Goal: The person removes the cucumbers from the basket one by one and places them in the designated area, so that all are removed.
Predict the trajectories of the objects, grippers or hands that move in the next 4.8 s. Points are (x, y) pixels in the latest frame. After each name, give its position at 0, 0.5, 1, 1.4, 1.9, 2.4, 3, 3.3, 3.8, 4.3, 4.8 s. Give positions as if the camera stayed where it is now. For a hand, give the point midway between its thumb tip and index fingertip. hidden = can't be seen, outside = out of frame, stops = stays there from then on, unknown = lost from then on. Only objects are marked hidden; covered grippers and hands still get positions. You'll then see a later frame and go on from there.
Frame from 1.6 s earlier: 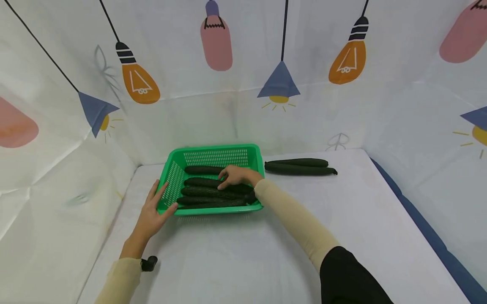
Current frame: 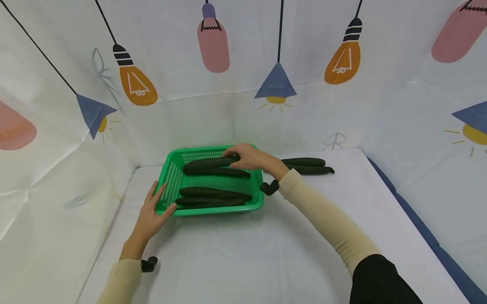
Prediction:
dark green cucumber: (216, 162) (241, 161) (268, 162) (283, 164) (296, 166) (304, 171) (301, 177) stops
right hand: (225, 163) (250, 161) (279, 162) (293, 164) (304, 168) (313, 173) (306, 179) stops

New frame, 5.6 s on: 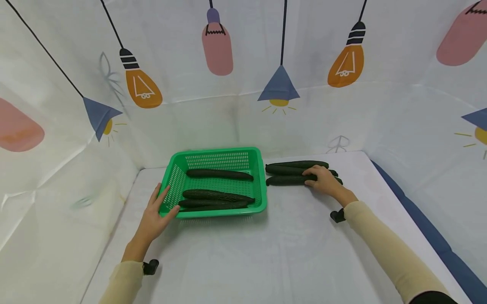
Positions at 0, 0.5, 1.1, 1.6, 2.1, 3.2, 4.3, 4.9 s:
right hand: (307, 180) (297, 170) (273, 167) (248, 163) (222, 184) (212, 210) (216, 211) (216, 207)

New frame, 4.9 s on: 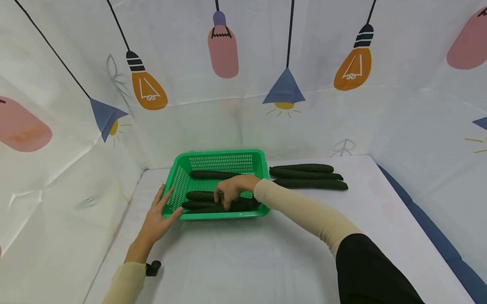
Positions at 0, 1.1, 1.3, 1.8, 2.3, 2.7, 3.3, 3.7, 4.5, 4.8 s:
dark green cucumber: (218, 209) (219, 209) (218, 208) (210, 199) (218, 186) (227, 183) (245, 186) (260, 184) (288, 185) (304, 185)
right hand: (219, 209) (215, 209) (214, 207) (213, 197) (223, 188) (235, 185) (254, 189) (270, 188) (297, 187) (311, 187)

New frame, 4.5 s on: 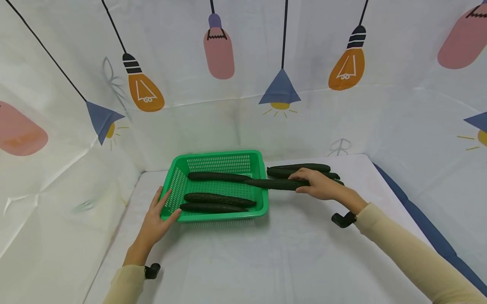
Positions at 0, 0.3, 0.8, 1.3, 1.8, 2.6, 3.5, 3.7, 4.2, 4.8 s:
dark green cucumber: (285, 184) (301, 184) (309, 189) stops
right hand: (294, 187) (308, 186) (319, 191) (317, 192) (316, 193) (314, 187) (280, 178) (270, 179) (248, 177) (220, 174)

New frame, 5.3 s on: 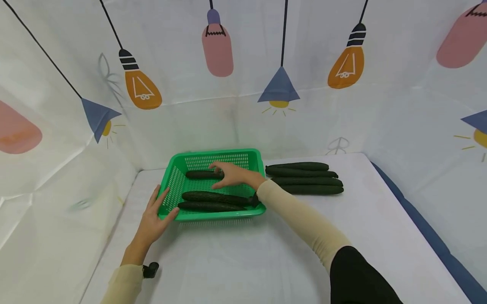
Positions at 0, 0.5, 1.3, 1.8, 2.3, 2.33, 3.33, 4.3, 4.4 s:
dark green cucumber: (218, 198) (218, 198) (218, 198) (218, 198) (218, 197) (219, 197) (220, 198) (213, 188) (214, 188)
right hand: (209, 179) (207, 186) (209, 194) (209, 197) (212, 197) (212, 197) (209, 200) (203, 192) (203, 192)

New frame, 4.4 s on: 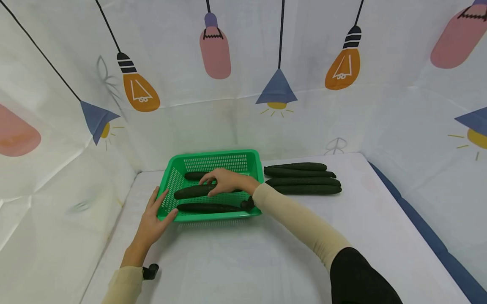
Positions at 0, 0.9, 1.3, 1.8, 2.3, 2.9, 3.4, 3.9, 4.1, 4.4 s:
dark green cucumber: (212, 189) (223, 185) (227, 181) (246, 183) (271, 183) (300, 186) (315, 195) (312, 198) stops
right hand: (202, 193) (220, 188) (227, 184) (248, 184) (271, 184) (298, 188) (315, 197) (310, 199) stops

